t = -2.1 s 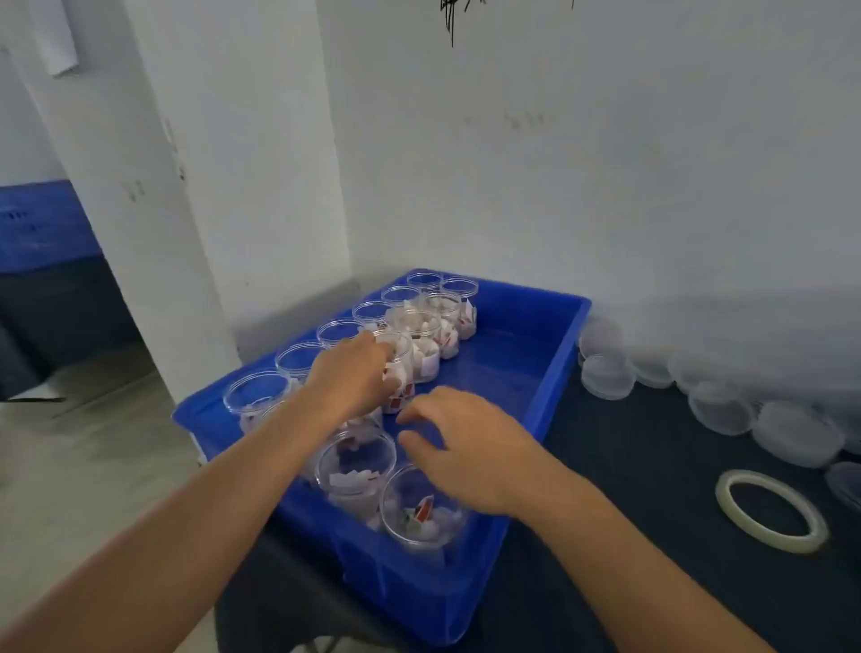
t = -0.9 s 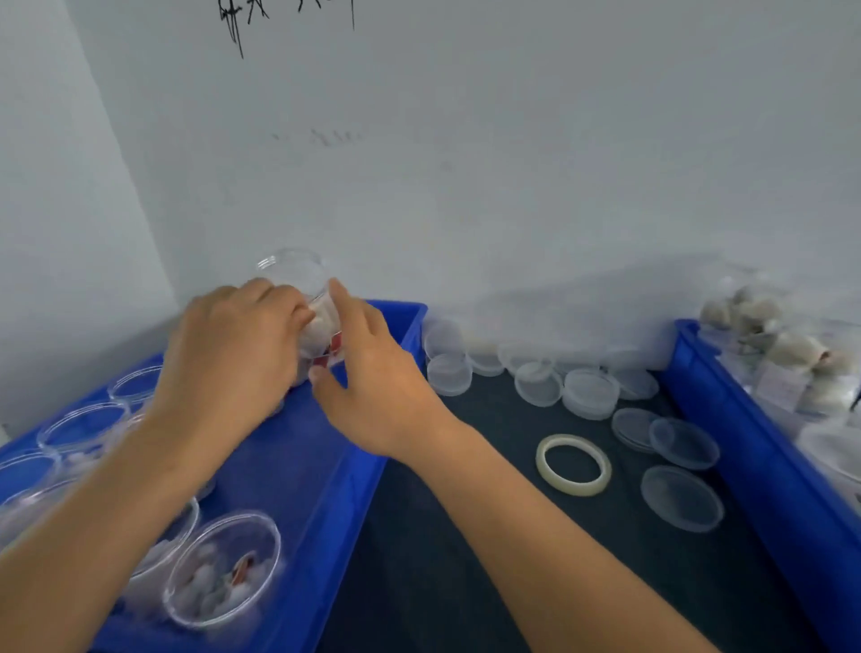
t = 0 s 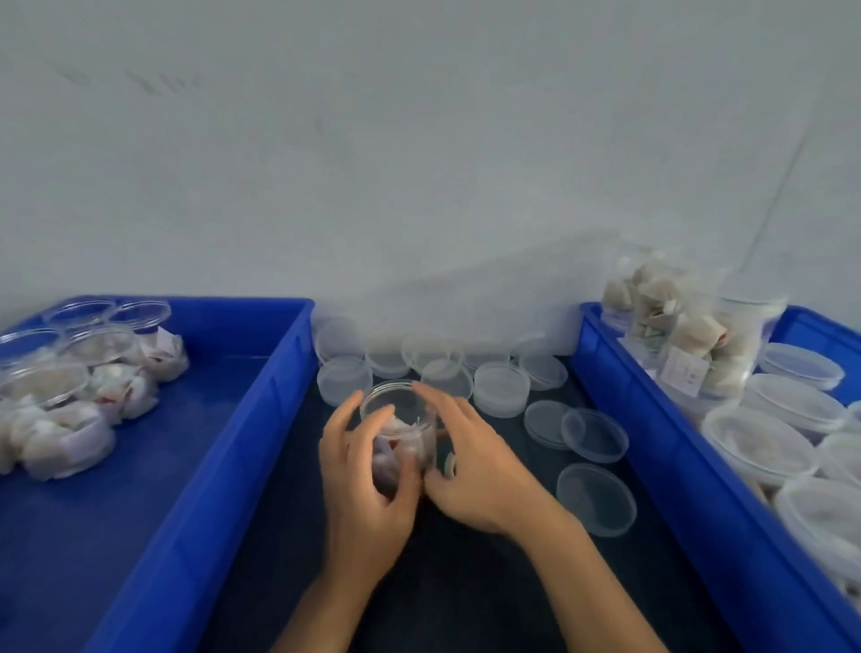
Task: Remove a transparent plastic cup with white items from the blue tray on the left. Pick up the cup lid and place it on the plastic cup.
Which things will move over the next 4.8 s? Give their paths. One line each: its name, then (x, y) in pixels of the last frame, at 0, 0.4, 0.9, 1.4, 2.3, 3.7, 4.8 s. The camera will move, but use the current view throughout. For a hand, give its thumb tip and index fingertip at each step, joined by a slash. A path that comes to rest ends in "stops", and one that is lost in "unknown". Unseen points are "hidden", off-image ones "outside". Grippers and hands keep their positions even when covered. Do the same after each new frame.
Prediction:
translucent round cup lid: (502, 381) (500, 379) (504, 351) (424, 330) (407, 399) stops
left hand: (412, 447)/(387, 407) (436, 465)/(366, 401) (440, 470)/(382, 408) (438, 469)/(378, 403) (436, 464)/(361, 387) (432, 465)/(362, 393) (437, 457)/(373, 391)
right hand: (421, 468)/(410, 384) (487, 410)/(491, 395) (495, 382)/(496, 381) (457, 332)/(445, 340) (435, 379)/(414, 373) (396, 427)/(385, 397) (392, 428)/(380, 395)

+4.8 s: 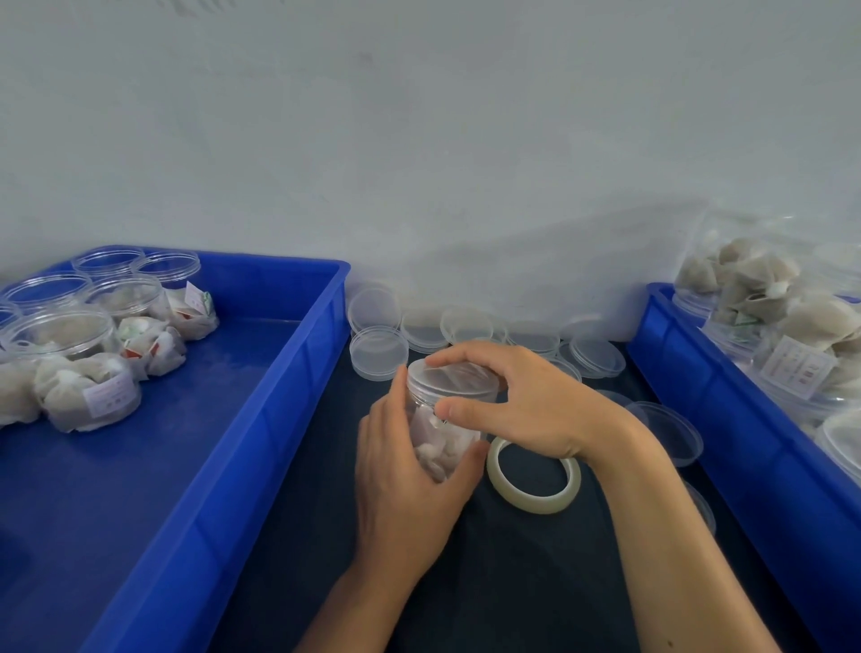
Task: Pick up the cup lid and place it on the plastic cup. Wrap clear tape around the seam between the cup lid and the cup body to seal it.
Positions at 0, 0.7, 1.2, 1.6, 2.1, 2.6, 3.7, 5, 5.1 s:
roll of clear tape: (533, 471) (533, 471) (533, 471) (533, 471) (533, 471) (533, 471) (481, 375) (454, 334) (440, 346)
left hand: (489, 444)/(417, 363) (467, 431)/(413, 367) (497, 457)/(431, 368) (495, 457)/(431, 369) (496, 453)/(425, 368) (499, 455)/(431, 374) (470, 406)/(429, 357) (409, 399)/(402, 370) (394, 385)/(377, 350)
right hand: (438, 407)/(425, 368) (459, 382)/(430, 356) (438, 389)/(448, 360) (440, 395)/(443, 341) (435, 401)/(443, 344) (426, 373)/(445, 367) (489, 393)/(492, 399) (499, 383)/(476, 376) (512, 386)/(475, 384)

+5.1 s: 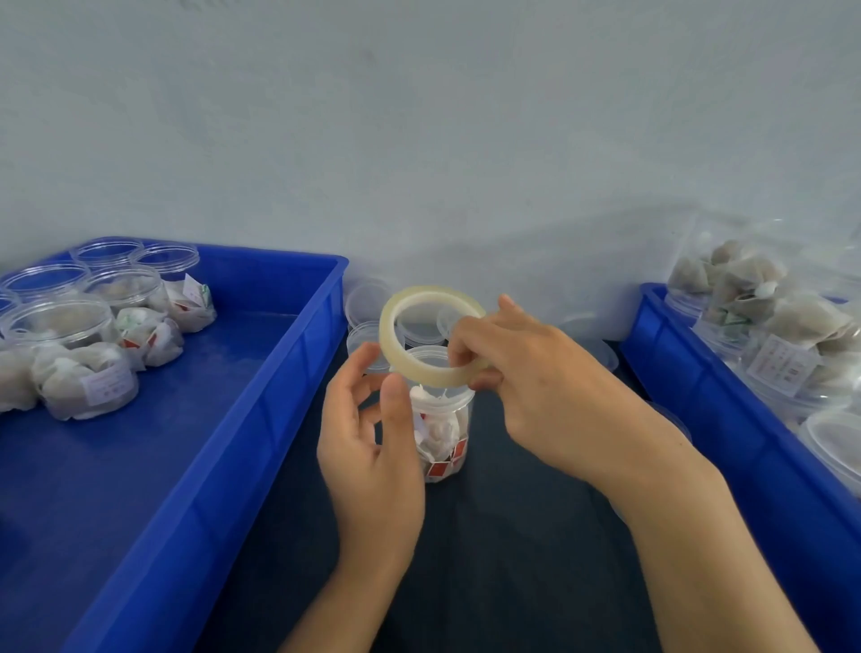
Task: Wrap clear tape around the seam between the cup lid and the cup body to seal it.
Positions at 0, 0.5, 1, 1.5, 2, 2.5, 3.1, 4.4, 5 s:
roll of clear tape: (435, 337) (425, 355) (457, 379) (431, 359) (434, 372) (443, 365) (476, 372) (443, 377) (471, 350)
left hand: (389, 375)/(374, 341) (405, 370)/(380, 337) (392, 387)/(408, 362) (406, 381)/(363, 325) (400, 375)/(382, 337) (413, 380)/(396, 344) (455, 404)/(447, 378) (450, 393)/(379, 336) (435, 387)/(405, 352)
right hand: (505, 379)/(468, 375) (483, 393)/(431, 382) (424, 413)/(435, 416) (454, 410)/(443, 397) (472, 401)/(455, 393) (481, 400)/(462, 399) (471, 343)/(479, 387) (473, 414)/(448, 406) (484, 398)/(468, 392)

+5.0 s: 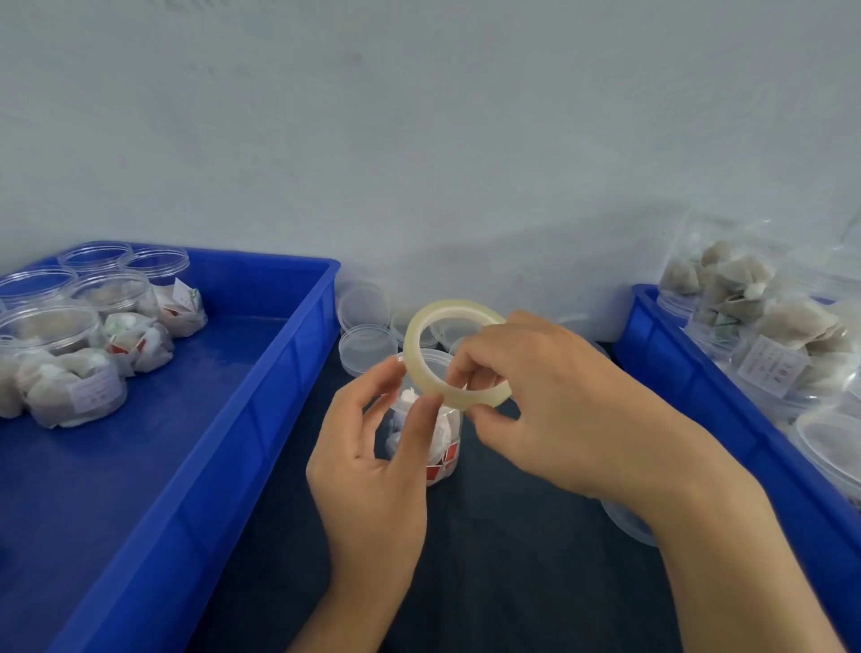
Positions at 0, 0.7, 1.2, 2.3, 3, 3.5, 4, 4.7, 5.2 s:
roll of clear tape: (459, 354) (464, 361) (466, 366) (464, 375) (475, 369) (480, 378) (524, 387) (534, 395) (510, 400)
left hand: (424, 391)/(393, 356) (429, 393)/(400, 364) (422, 389)/(407, 370) (409, 396)/(412, 368) (422, 389)/(422, 389) (416, 393)/(422, 399) (428, 416)/(434, 423) (467, 425)/(430, 417) (431, 430)/(433, 427)
right hand: (472, 401)/(457, 396) (479, 404)/(460, 400) (488, 405)/(470, 406) (492, 407)/(468, 401) (492, 402)/(477, 395) (481, 409)/(471, 404) (497, 391)/(479, 379) (493, 399)/(495, 402) (473, 405)/(473, 405)

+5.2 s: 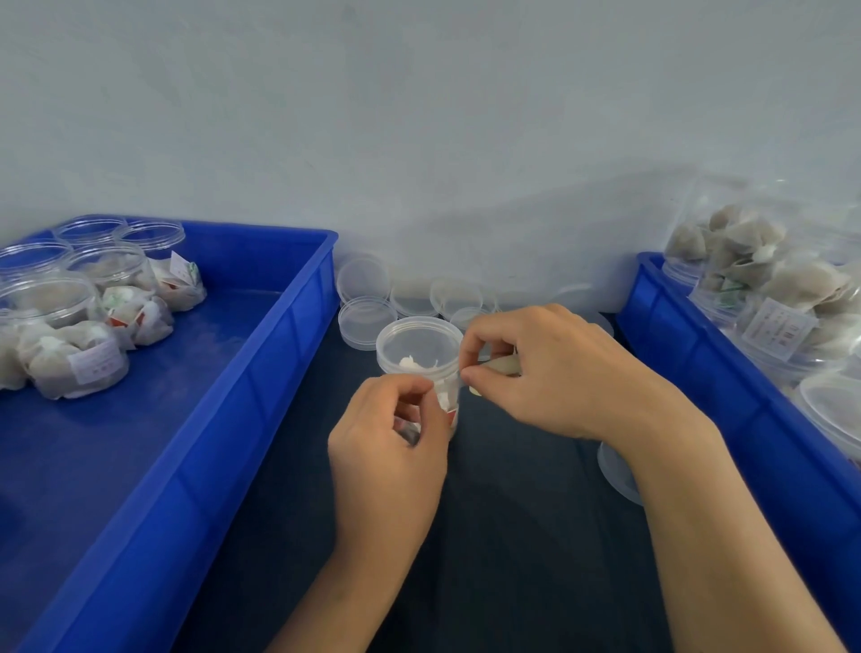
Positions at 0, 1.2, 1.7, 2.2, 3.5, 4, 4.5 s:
clear plastic cup with white sachets: (422, 382) (420, 389) (419, 389) (399, 411) (398, 421) (377, 415) (382, 419)
translucent round cup lid: (420, 345) (420, 341) (420, 342) (404, 346) (405, 354) (387, 352) (391, 353)
roll of clear tape: (509, 365) (503, 366) (503, 367) (485, 369) hidden (467, 377) (470, 372)
left hand: (429, 395)/(431, 392) (406, 383)/(405, 361) (407, 371)/(385, 327) (382, 357)/(377, 325) (368, 349)/(373, 350) (389, 346)/(371, 354) (374, 341)/(378, 365)
right hand: (471, 370)/(471, 370) (453, 364)/(450, 343) (454, 361)/(446, 340) (470, 356)/(443, 334) (456, 357)/(424, 353) (427, 359)/(399, 330) (440, 357)/(418, 343)

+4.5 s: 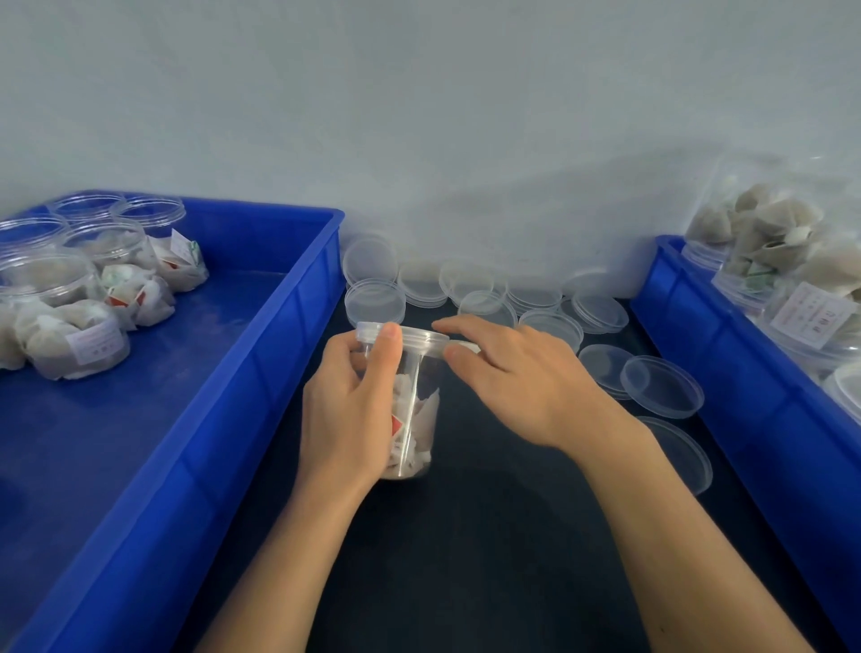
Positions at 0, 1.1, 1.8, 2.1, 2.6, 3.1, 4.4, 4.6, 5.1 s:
clear plastic cup with white sachets: (398, 404) (397, 396) (400, 403) (398, 405) (378, 406) (388, 413) (390, 422) stops
roll of clear tape: (484, 357) (486, 371) (486, 377) (483, 377) (468, 376) hidden (479, 381) (482, 383) hidden
left hand: (386, 322)/(388, 348) (425, 349)/(375, 323) (400, 343)/(388, 335) (415, 343)/(387, 335) (385, 332)/(376, 354) (379, 331)/(398, 369) (397, 349)/(391, 332) (400, 341)/(385, 322) (412, 338)/(375, 326)
right hand: (454, 340)/(430, 326) (459, 353)/(430, 328) (450, 351)/(432, 349) (444, 352)/(426, 352) (454, 357)/(418, 330) (448, 354)/(416, 339) (446, 356)/(422, 338) (443, 359)/(410, 350) (440, 353)/(400, 351)

